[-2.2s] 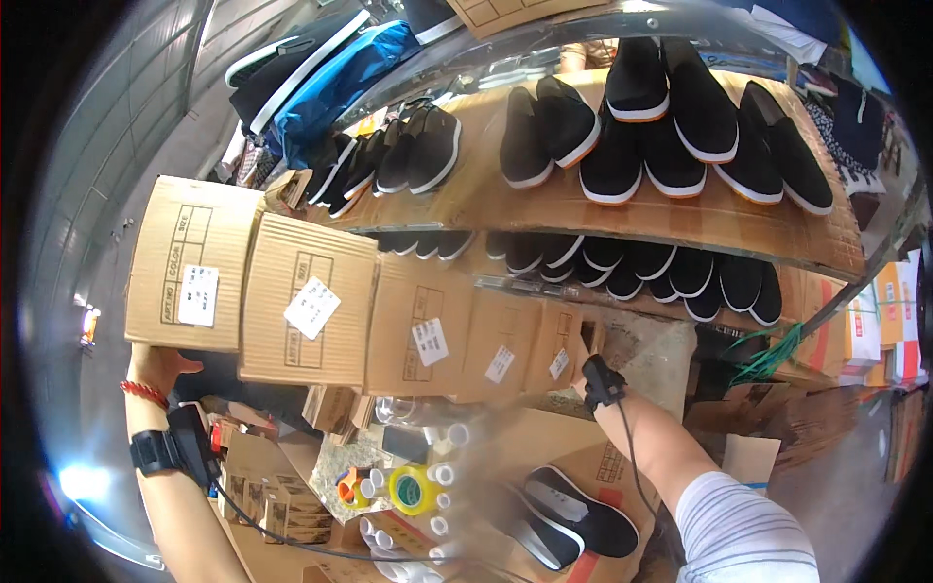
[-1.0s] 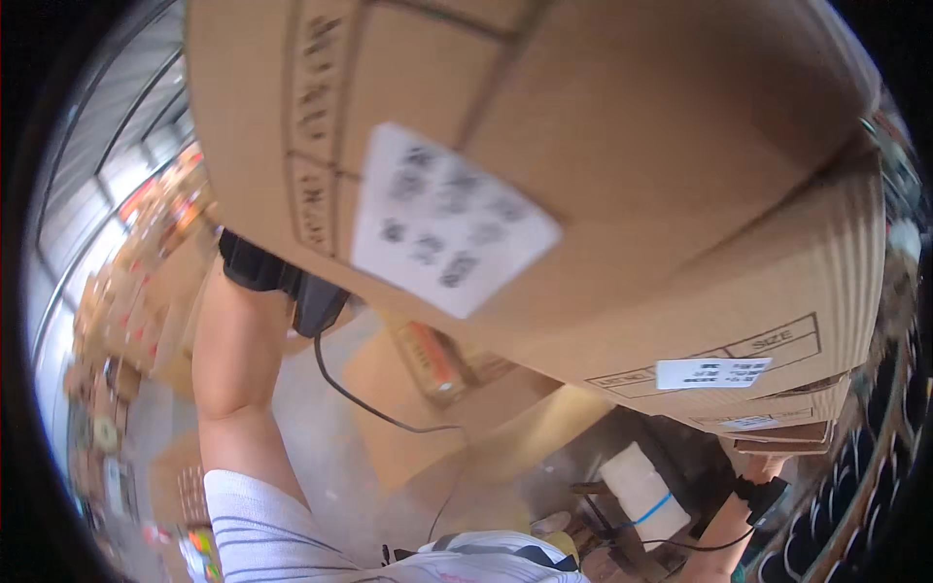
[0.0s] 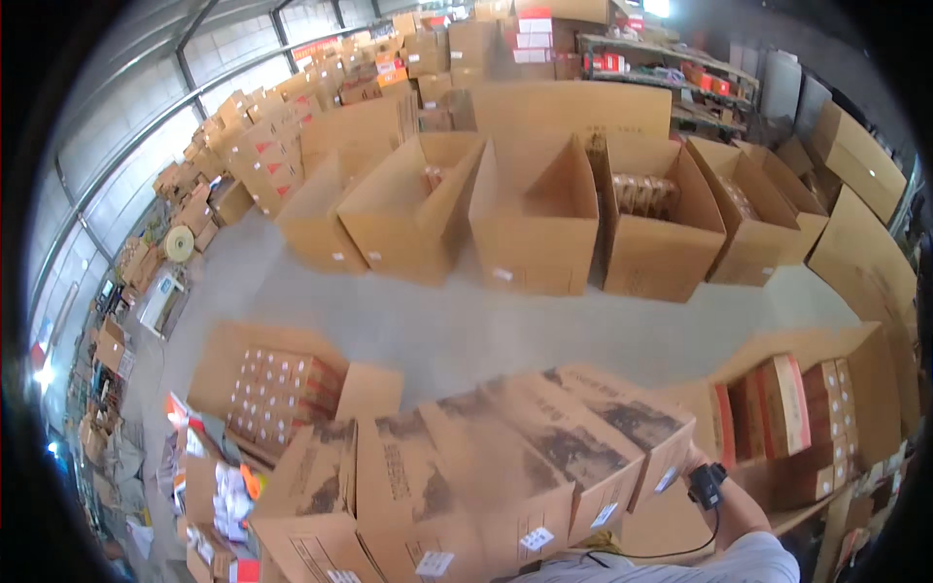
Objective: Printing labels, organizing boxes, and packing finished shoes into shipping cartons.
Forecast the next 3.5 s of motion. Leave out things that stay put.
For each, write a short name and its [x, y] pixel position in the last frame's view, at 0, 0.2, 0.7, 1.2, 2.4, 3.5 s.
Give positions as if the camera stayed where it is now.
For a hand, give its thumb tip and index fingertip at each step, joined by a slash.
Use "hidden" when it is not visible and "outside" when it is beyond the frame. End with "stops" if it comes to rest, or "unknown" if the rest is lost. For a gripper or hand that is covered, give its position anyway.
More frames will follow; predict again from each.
stack of brown shoe boxes: [481, 474] [460, 409] [490, 260] [538, 236] [517, 156] hidden
left hand: [415, 516]/[428, 509] [404, 441]/[418, 446] [401, 264]/[409, 282] unknown
right hand: [693, 410]/[674, 409] [654, 340]/[637, 345] [644, 228]/[634, 238] [634, 196]/[627, 206] [560, 227]/[557, 237] [523, 432]/[518, 430]

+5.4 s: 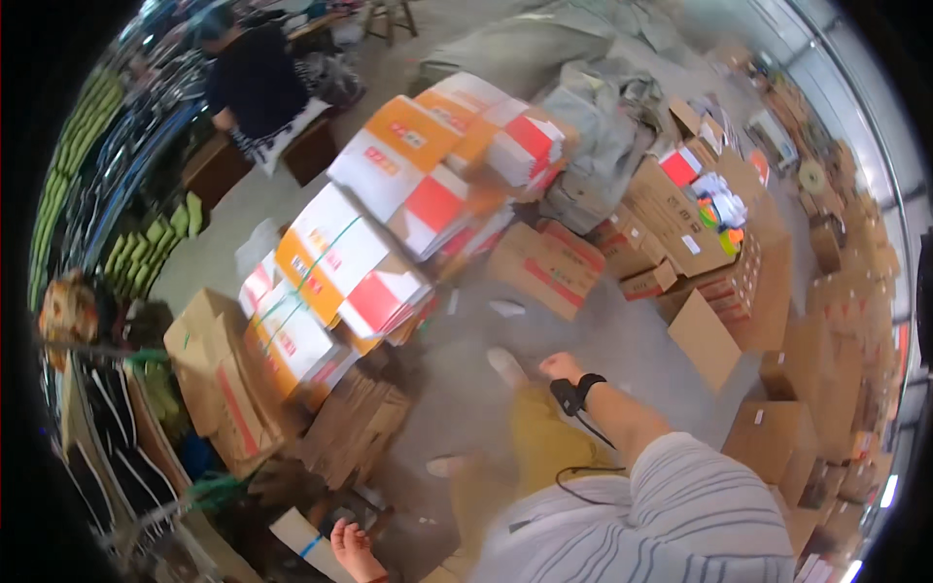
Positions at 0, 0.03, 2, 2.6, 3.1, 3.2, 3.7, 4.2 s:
bundle of flat red-striped boxes: [547, 268] [547, 268] [461, 188] [205, 364] [203, 406] stops
green plastic strap: hidden hidden [450, 190] [210, 410] [210, 431] [216, 429] [230, 432] [232, 439]
left hand: [350, 529]/[344, 522] [356, 519]/[351, 511] [437, 328]/[459, 324] [309, 375]/[321, 344] [285, 450]/[285, 443] [283, 452]/[282, 447] [249, 448]/[252, 444] [260, 463]/[260, 460]
right hand: [536, 369]/[538, 369] [544, 358]/[545, 360] [552, 188]/[568, 187] [164, 365]/[169, 346] [184, 408]/[188, 401] [195, 415]/[195, 402] [208, 434]/[207, 423] [208, 427]/[207, 419]

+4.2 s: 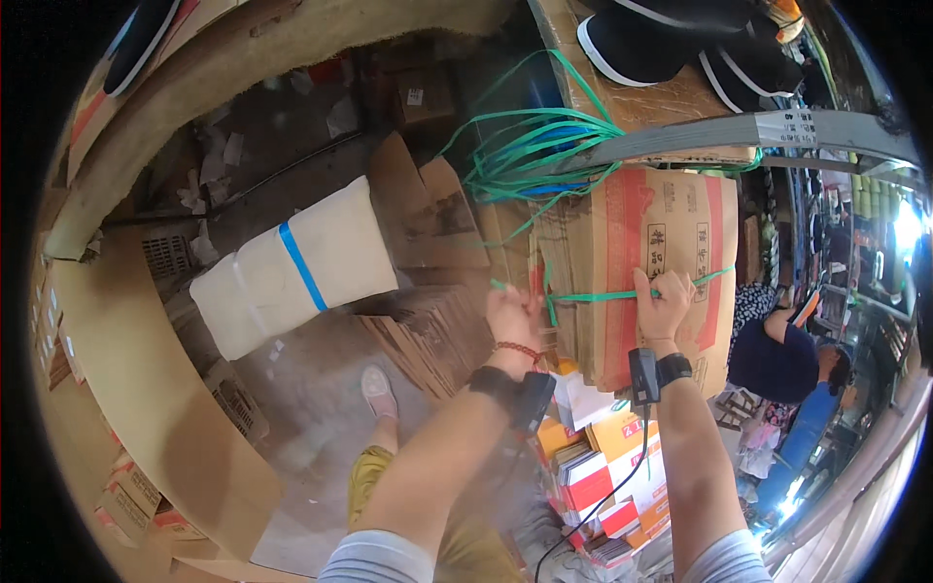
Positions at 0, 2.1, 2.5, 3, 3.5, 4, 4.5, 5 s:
green plastic strap: [590, 296] [754, 389] [688, 457] [735, 58] [573, 125] [450, 163] [453, 89] [441, 126]
left hand: [510, 281]/[514, 287] [562, 380]/[542, 358] [563, 371]/[525, 335] [631, 53]/[703, 30] [489, 115]/[474, 137] [339, 274]/[345, 246] [400, 65]/[405, 50] [375, 101]/[383, 95]
right hand: [637, 274]/[653, 298] [791, 484]/[790, 488] [689, 481]/[683, 483] [710, 123]/[687, 88] [681, 179]/[674, 142] [404, 130]/[387, 139] [422, 233]/[453, 213] [418, 292]/[419, 287]

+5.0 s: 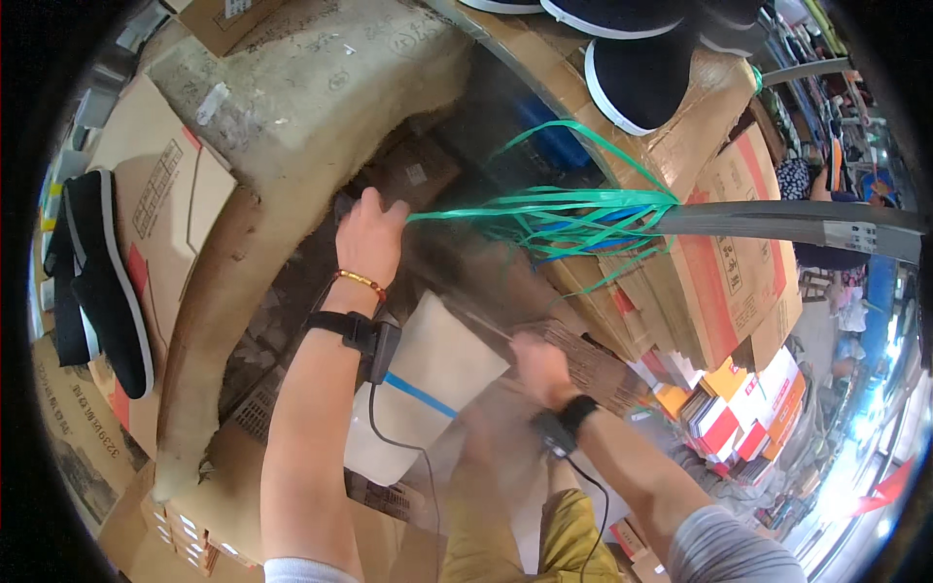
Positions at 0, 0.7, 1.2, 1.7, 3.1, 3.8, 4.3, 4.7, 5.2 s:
flat box with black landscape print: [583, 364] [696, 467] [624, 443] [634, 400] hidden hidden hidden hidden hidden
black slip-on shoe: [67, 277] [67, 277] [67, 277] [67, 277] [67, 277] [67, 277] [65, 279] [56, 314] [77, 300]
black slip-on shoe: [109, 283] [109, 283] [109, 283] [109, 283] [109, 283] [109, 283] [101, 287] [84, 259] hidden
left hand: [395, 222]/[398, 213] [489, 455]/[467, 417] outside outside outside [309, 455]/[308, 459] [91, 357]/[65, 360] [73, 361]/[64, 366] [123, 347]/[110, 347]
right hand: [523, 356]/[522, 350] [771, 476]/[768, 463] [688, 447]/[693, 449] [695, 425]/[712, 400] [253, 575]/[277, 571] [359, 314]/[387, 300] [89, 247]/[81, 244] [78, 220]/[77, 193] unknown

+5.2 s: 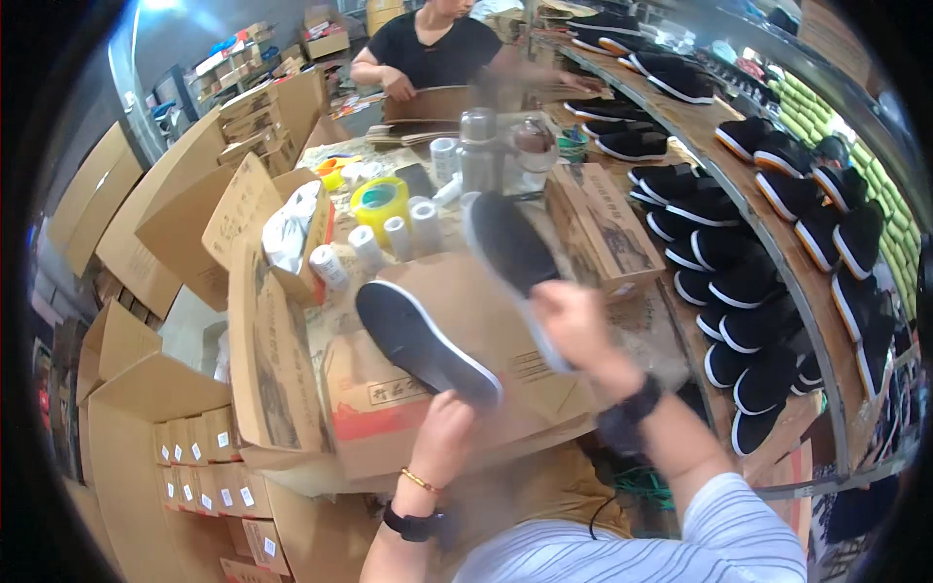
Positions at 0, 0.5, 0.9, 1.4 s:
black slip-on shoe: [426, 344] [564, 381] [621, 391] [517, 368]
black slip-on shoe: [520, 274] [581, 321] [660, 352] [555, 327]
left hand: [473, 419]/[473, 414] [285, 494]/[270, 484] [237, 441]/[237, 433] [304, 442]/[312, 427]
right hand: [530, 311]/[537, 310] [619, 370]/[604, 356] [672, 396]/[665, 383] [566, 309]/[572, 299]

